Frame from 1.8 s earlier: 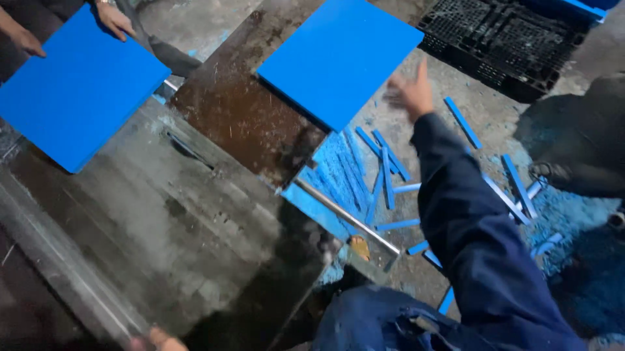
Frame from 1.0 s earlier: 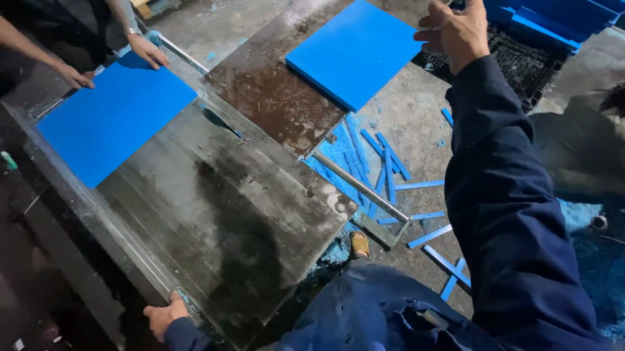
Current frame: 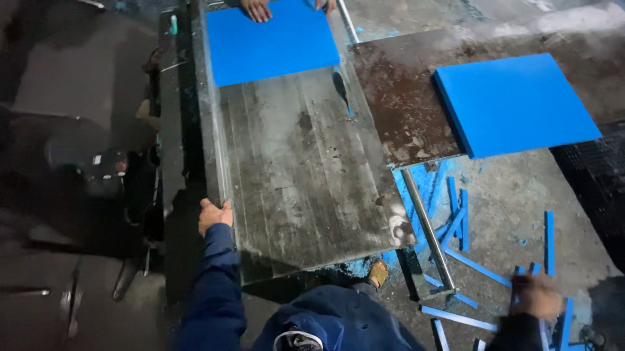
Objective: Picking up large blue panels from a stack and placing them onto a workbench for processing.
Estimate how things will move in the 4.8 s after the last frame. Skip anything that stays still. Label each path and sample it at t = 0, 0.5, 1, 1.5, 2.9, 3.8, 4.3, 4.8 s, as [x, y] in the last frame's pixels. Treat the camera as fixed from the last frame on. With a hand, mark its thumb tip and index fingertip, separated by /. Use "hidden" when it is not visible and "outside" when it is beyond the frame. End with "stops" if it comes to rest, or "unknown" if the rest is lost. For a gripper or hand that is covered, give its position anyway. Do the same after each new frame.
right hand: [496, 265]/[493, 270] [431, 270]/[443, 264] [422, 281]/[427, 279] [421, 280]/[427, 280] [414, 277]/[427, 280] stops

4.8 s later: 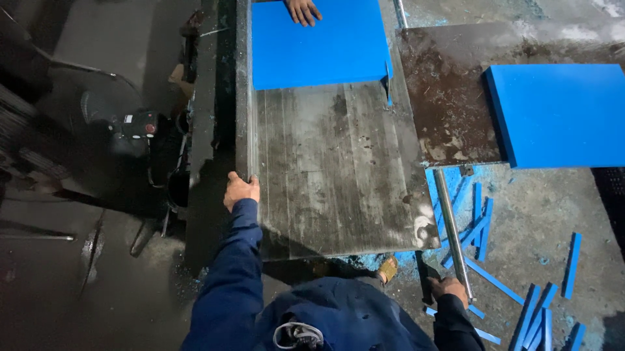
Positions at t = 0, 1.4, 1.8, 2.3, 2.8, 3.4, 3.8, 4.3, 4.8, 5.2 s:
blue rectangular panel: [318, 42] [318, 42] [318, 42] [318, 42] [318, 42] [318, 42] [345, 4] [344, 56] [366, 137] [386, 158]
thin blue offcut strip: hidden hidden hidden [397, 79] [397, 79] [397, 79] [397, 79] [397, 79] [393, 102] [398, 134]
left hand: [254, 176]/[234, 178] [294, 159]/[277, 138] [338, 110]/[324, 93] [340, 90]/[327, 76] [340, 94]/[326, 80] [339, 110]/[324, 96] [342, 120]/[327, 104] [346, 153]/[330, 136] [351, 221]/[334, 201] [352, 231]/[338, 209]
right hand: [428, 277]/[442, 284] [427, 279]/[440, 286] [424, 282]/[436, 289] [424, 282]/[436, 291] [426, 282]/[438, 291] [428, 282]/[441, 288] [429, 281]/[442, 289] [429, 278]/[442, 287] [402, 139]/[412, 142] [428, 170]/[429, 175]

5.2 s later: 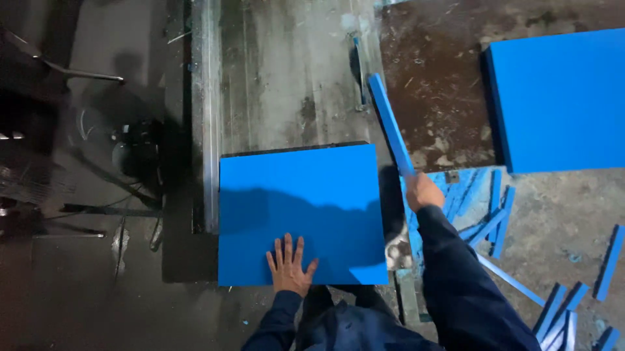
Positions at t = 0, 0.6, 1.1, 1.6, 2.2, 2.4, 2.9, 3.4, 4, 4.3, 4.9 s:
blue rectangular panel: [301, 216] [295, 222] [309, 243] [394, 241] [606, 156] outside outside outside outside outside hidden
thin blue offcut strip: [393, 132] [512, 288] stops
left hand: [316, 260]/[300, 237] [239, 264]/[214, 272] [252, 277]/[241, 283] [290, 253]/[284, 274] [462, 169]/[444, 168] [477, 167]/[460, 153] [295, 197]/[291, 203] [211, 229]/[185, 226] [199, 209]/[182, 206] [199, 207]/[185, 212] [203, 209]/[189, 216]
right hand: [411, 184]/[415, 187] [401, 278]/[400, 280] [400, 295]/[412, 276] [495, 279]/[491, 285] [546, 222]/[555, 216] [566, 193]/[578, 185] [457, 320]/[465, 326] [420, 340]/[431, 340] outside outside outside

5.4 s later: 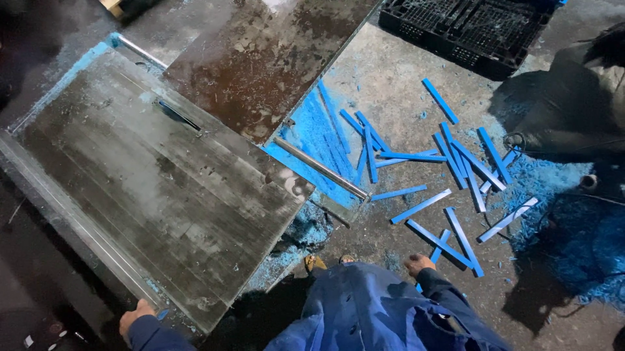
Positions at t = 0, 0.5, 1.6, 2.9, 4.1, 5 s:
left hand: [142, 297]/[135, 317] [144, 296]/[137, 316] [148, 290]/[145, 312] [337, 343]/[335, 323] outside outside
right hand: [406, 265]/[408, 258] [409, 267]/[403, 262] [406, 301]/[417, 295] outside outside outside

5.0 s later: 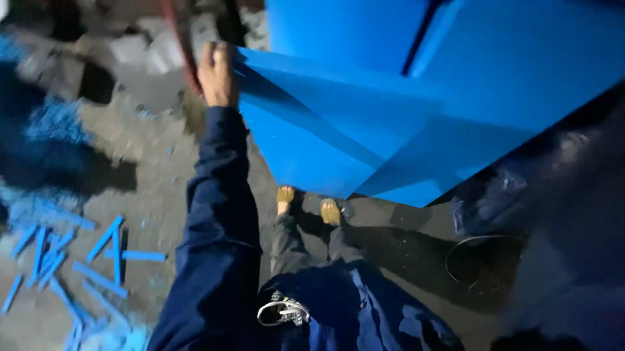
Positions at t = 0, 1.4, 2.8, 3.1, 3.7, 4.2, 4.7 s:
long blue panel: [327, 122] [227, 321] [237, 319] outside outside outside outside
left hand: [222, 47]/[223, 49] outside outside outside outside outside outside
right hand: [464, 210]/[453, 209] [298, 286]/[296, 282] [287, 245]/[287, 245] [221, 278]/[221, 277] outside/[41, 350] outside outside

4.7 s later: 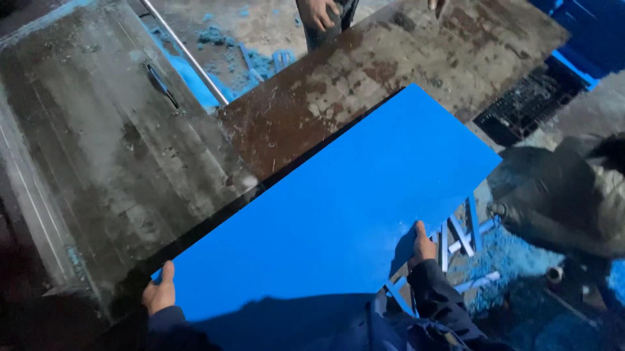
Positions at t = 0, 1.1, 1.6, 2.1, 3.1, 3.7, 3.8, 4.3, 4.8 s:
long blue panel: [327, 219] [394, 143] [204, 4] [204, 4] [204, 4] [204, 4] [204, 4] hidden hidden
left hand: [171, 262]/[159, 274] [306, 255]/[299, 268] [268, 236]/[260, 234] [127, 312]/[116, 317] [62, 242]/[38, 262] [61, 243]/[44, 264] [60, 243]/[41, 263] [57, 242]/[32, 263] [59, 244]/[36, 265]
right hand: [421, 221]/[411, 229] [412, 178]/[411, 189] [403, 169]/[413, 171] [335, 224]/[352, 211] [236, 188]/[250, 165] [232, 186]/[247, 165] stops

